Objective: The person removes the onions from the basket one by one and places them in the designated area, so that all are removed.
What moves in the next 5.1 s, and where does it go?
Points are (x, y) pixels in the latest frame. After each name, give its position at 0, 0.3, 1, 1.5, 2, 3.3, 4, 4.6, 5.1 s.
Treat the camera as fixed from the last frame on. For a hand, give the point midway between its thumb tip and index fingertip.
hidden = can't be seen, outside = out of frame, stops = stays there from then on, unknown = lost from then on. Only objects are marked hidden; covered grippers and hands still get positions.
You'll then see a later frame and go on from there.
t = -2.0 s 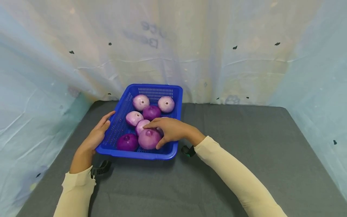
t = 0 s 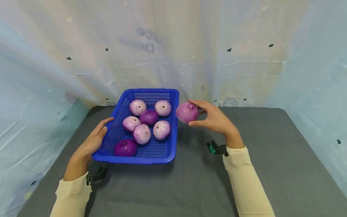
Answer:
pinkish-purple onion: (187, 113) (191, 111) (195, 112) (195, 115) (195, 117) stops
right hand: (187, 113) (191, 111) (194, 112) (194, 114) (193, 116) (194, 119) (201, 109) (203, 107) (197, 107)

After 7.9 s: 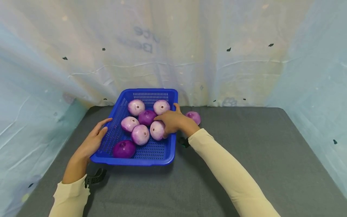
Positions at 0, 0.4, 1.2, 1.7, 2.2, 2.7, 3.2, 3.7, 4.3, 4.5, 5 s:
purple onion with pale underside: (158, 130) (155, 131) (154, 141) (154, 141) (150, 133) (155, 131) (167, 127) (168, 126) (176, 121) (186, 117) (206, 115)
right hand: (156, 129) (149, 131) (150, 139) (149, 141) (145, 132) (151, 128) (162, 125) (165, 127) (174, 121) (184, 117) (203, 114)

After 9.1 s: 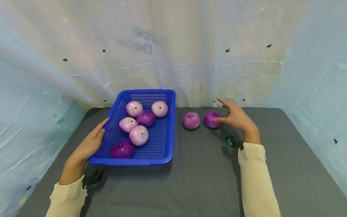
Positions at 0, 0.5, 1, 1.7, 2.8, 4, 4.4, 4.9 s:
dark purple onion with pale underside: (139, 136) (139, 136) (139, 136) (139, 136) (141, 138) (144, 142) (146, 145) (138, 137)
right hand: (214, 109) (210, 108) (184, 113) (144, 130) (136, 142) (141, 144) (141, 145) (135, 138)

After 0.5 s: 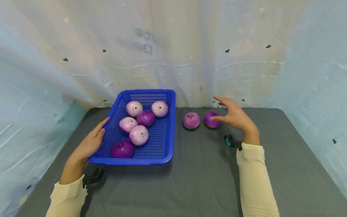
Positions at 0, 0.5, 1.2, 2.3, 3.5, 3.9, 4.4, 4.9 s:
dark purple onion with pale underside: (139, 136) (139, 136) (139, 136) (141, 138) (144, 141) (146, 144) (138, 137) (154, 131)
right hand: (210, 108) (184, 113) (144, 130) (136, 142) (141, 144) (141, 145) (135, 138) (151, 132)

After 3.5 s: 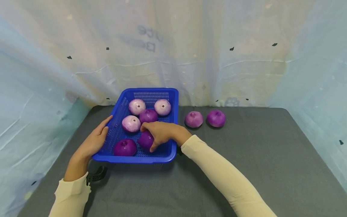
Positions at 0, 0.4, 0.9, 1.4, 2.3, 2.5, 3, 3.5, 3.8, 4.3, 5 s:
dark purple onion with pale underside: (147, 140) (148, 143) (141, 136) (156, 130) (178, 126) (181, 125) (196, 117) (213, 111) (226, 109) (240, 111) (241, 117)
right hand: (143, 142) (144, 144) (137, 136) (153, 131) (175, 127) (178, 126) (193, 117) (212, 111) (225, 109) (239, 110) (240, 116)

